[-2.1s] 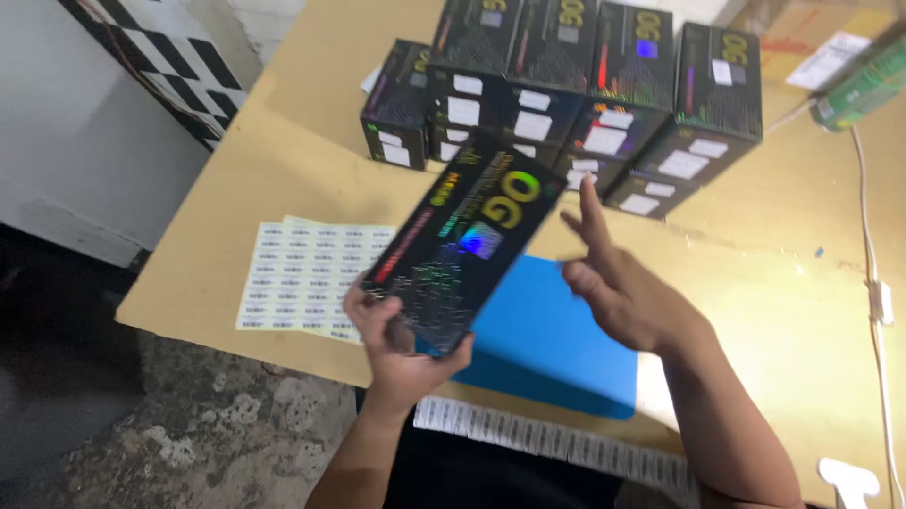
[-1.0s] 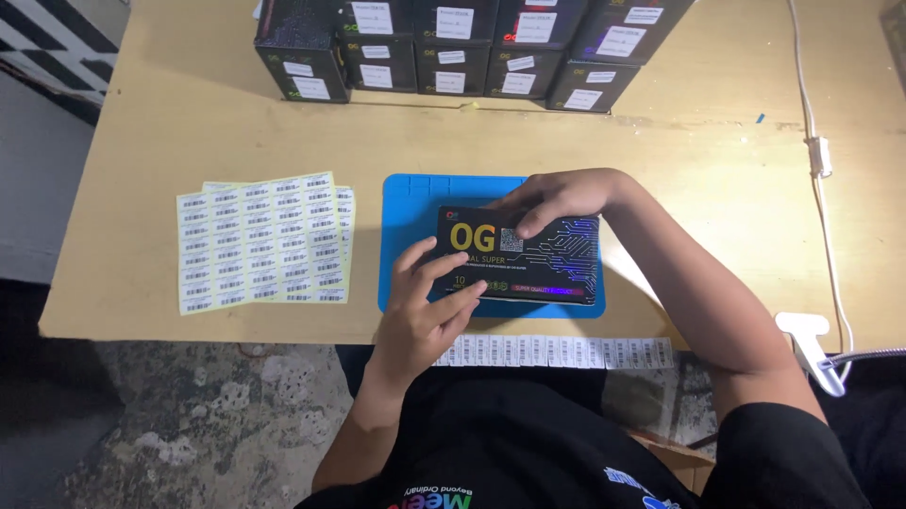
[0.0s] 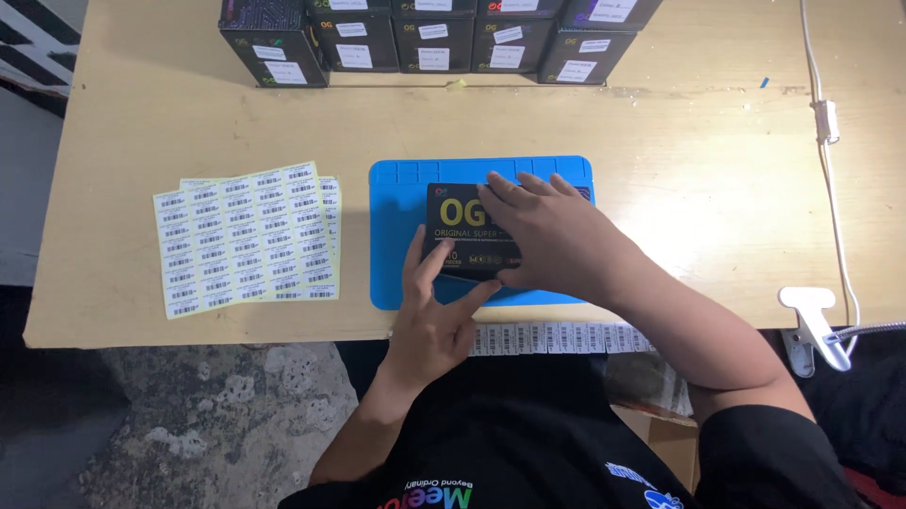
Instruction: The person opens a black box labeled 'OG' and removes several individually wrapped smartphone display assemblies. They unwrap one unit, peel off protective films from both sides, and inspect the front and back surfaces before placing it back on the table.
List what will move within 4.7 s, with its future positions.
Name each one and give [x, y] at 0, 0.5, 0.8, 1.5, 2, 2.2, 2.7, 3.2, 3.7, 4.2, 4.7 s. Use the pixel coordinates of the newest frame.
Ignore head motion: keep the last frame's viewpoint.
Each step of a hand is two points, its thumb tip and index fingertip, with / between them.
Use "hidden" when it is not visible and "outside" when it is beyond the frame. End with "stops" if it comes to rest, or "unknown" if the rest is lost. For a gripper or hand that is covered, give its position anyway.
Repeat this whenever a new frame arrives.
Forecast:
black OG cardboard box: [507, 232] [507, 234] [506, 229] [515, 222] [507, 210] [504, 210] [507, 210] [508, 209] [509, 212] stops
left hand: [466, 303]/[496, 291] [448, 309]/[496, 280] [437, 315]/[492, 280] [473, 252]/[473, 182] [424, 221]/[451, 172] [379, 236]/[395, 203] [413, 263]/[420, 209] [511, 329]/[508, 259] [513, 340]/[514, 281] [505, 351]/[516, 290] [494, 345]/[493, 298]
right hand: [502, 281]/[480, 200] [502, 276]/[484, 207] [500, 270]/[487, 207] [598, 251]/[583, 235] [543, 285]/[546, 259] [617, 262]/[630, 242] [581, 259]/[599, 213] [495, 233]/[502, 188] [484, 245]/[500, 206] [505, 283]/[500, 204] [495, 270]/[500, 206]

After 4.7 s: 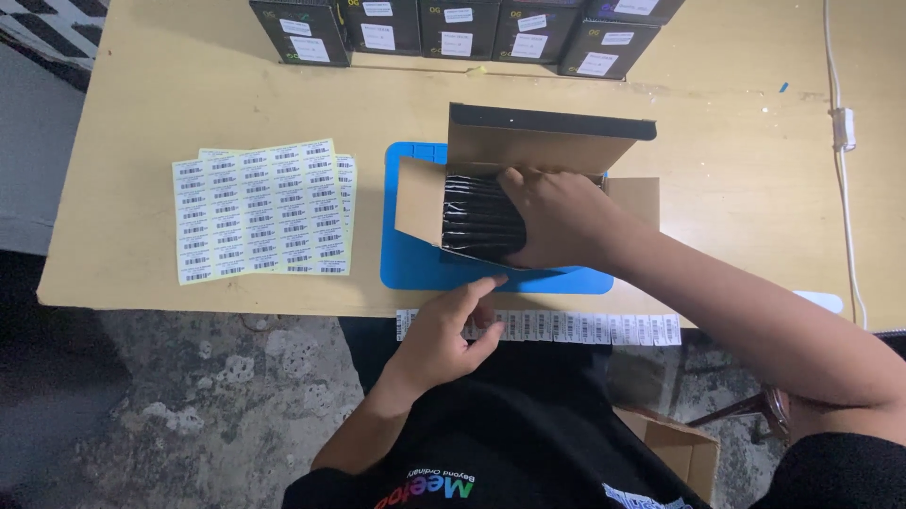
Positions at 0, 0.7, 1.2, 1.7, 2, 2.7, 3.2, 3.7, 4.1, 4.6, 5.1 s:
black OG cardboard box: [527, 201] [540, 173] [548, 186] [372, 109] [358, 129] [217, 171] [207, 181] [211, 178] [205, 177] [206, 164] [206, 164]
stack of black wrapped displays: [503, 216] hidden hidden [568, 186] [494, 180] [319, 189] [327, 192] [306, 195] stops
black OG display pouch: hidden hidden hidden hidden hidden hidden hidden hidden hidden [380, 200] [553, 247]
left hand: [500, 327]/[503, 280] [507, 261]/[470, 144] [511, 237]/[494, 174] [312, 161]/[265, 88] [236, 180]/[248, 155] [162, 204]/[189, 195] [138, 218]/[174, 189] [126, 220]/[176, 201] [122, 228]/[178, 201] [44, 292]/[74, 250] [525, 334]/[489, 239]
right hand: [506, 253]/[514, 191] [504, 227]/[500, 158] [545, 203]/[534, 161] [607, 198]/[564, 163] [506, 159]/[483, 176] [299, 170]/[349, 167] [307, 169]/[358, 166] [256, 198]/[333, 152] [282, 211]/[359, 160] [430, 225]/[416, 213] [524, 290]/[534, 260]

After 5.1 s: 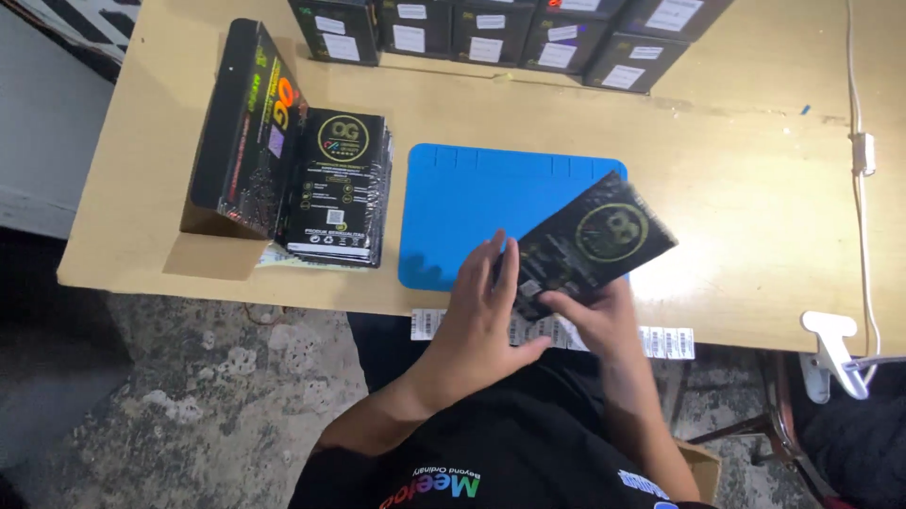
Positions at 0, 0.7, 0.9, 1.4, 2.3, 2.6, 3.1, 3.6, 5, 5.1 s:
black OG display pouch: [587, 247] [567, 243] [567, 256] [598, 263] [519, 226] stops
smartphone display with flex cable: hidden hidden hidden hidden [630, 275] [601, 290] [509, 194] [528, 200] [521, 200] [519, 201]
left hand: [544, 336]/[516, 238] [507, 295]/[516, 230] [507, 297]/[530, 242] [500, 302]/[554, 253] [516, 306]/[548, 248] [545, 316]/[587, 278] [494, 293]/[509, 202] [516, 311]/[521, 207] [541, 300]/[514, 202] [537, 307]/[509, 200]
right hand: [544, 292]/[555, 263] [634, 273]/[631, 230] [639, 263]/[621, 258] [606, 284]/[600, 296] [685, 265]/[677, 286] [620, 251]/[612, 262] [580, 329]/[553, 324] [592, 392]/[541, 310] [594, 366]/[546, 293] [593, 364]/[547, 293]

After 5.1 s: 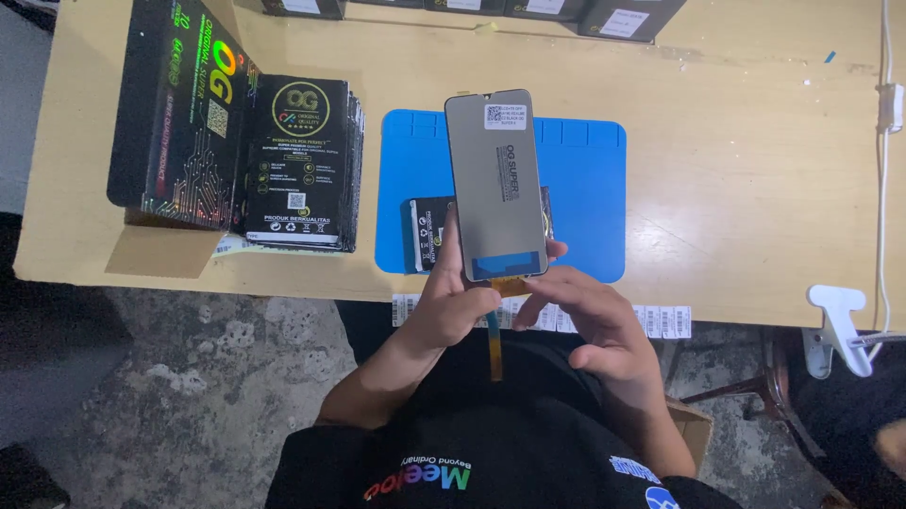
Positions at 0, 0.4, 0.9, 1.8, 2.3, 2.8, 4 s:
smartphone display with flex cable: [497, 184] [499, 187] [498, 183] [460, 166] [514, 198] [525, 205] [565, 229]
left hand: [516, 304]/[487, 181] [519, 313]/[491, 185] [499, 290]/[487, 178] [486, 257]/[445, 163] [555, 315]/[514, 213] [523, 297]/[509, 212] [513, 302]/[523, 275]
right hand: [577, 366]/[529, 285] [556, 369]/[524, 295] [544, 357]/[515, 286] [513, 382]/[490, 353] [526, 333]/[523, 309] [525, 328]/[521, 306] [581, 264]/[567, 222]

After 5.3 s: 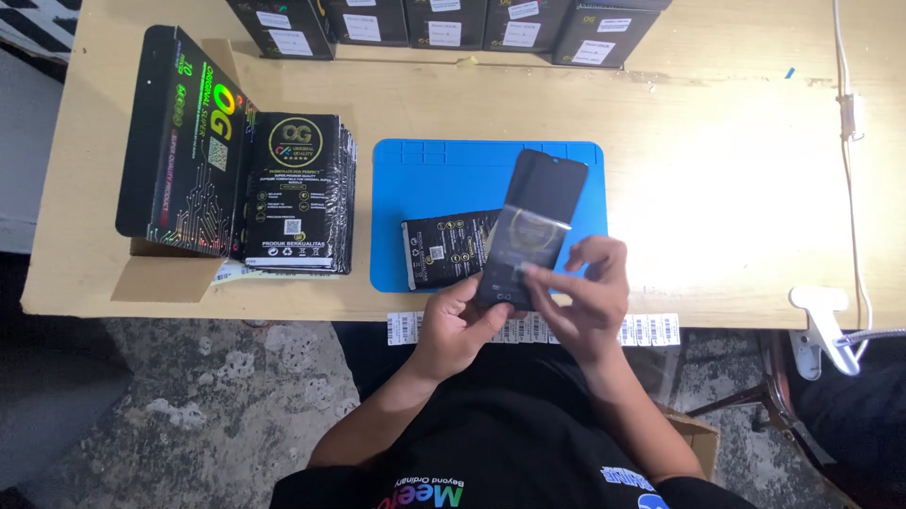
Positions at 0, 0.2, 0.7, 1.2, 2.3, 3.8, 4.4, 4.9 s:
smartphone display with flex cable: [531, 230] [512, 219] [496, 207] [496, 198] [514, 223] [500, 223] [515, 225] [524, 231]
left hand: [519, 307]/[522, 283] [500, 294]/[502, 277] [495, 289]/[496, 259] [478, 278]/[492, 261] [487, 296]/[484, 265] [493, 297]/[483, 268] [499, 299]/[495, 269] [499, 303]/[498, 276]
right hand: [528, 273]/[527, 271] [530, 325]/[529, 319] [647, 346]/[637, 342] [503, 423]/[506, 429] [576, 226]/[598, 227] [498, 303]/[487, 258] [519, 278]/[501, 273] [544, 269]/[501, 268]

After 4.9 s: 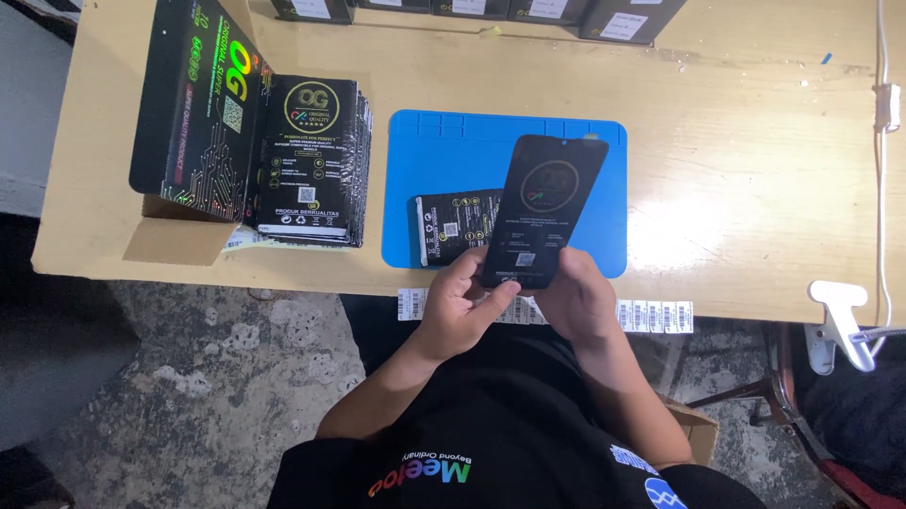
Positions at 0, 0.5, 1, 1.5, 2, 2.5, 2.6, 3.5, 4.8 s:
smartphone display with flex cable: [542, 212] [553, 221] [550, 218] [552, 223] [551, 221] [505, 262] [506, 262] [526, 242] [521, 207]
left hand: [513, 285]/[513, 257] [512, 261]/[518, 243] [479, 245]/[510, 239] [498, 258]/[517, 242] [505, 268]/[520, 240] [495, 233]/[502, 194] [491, 229]/[505, 205] [497, 238]/[470, 163] [518, 305]/[528, 204]
right hand: [561, 252]/[517, 249] [534, 264]/[529, 241] [533, 263]/[525, 240] [536, 264]/[526, 239] [537, 266]/[531, 237] [512, 293]/[501, 278] [514, 288]/[502, 272] [524, 279]/[516, 257] [723, 324]/[710, 345]

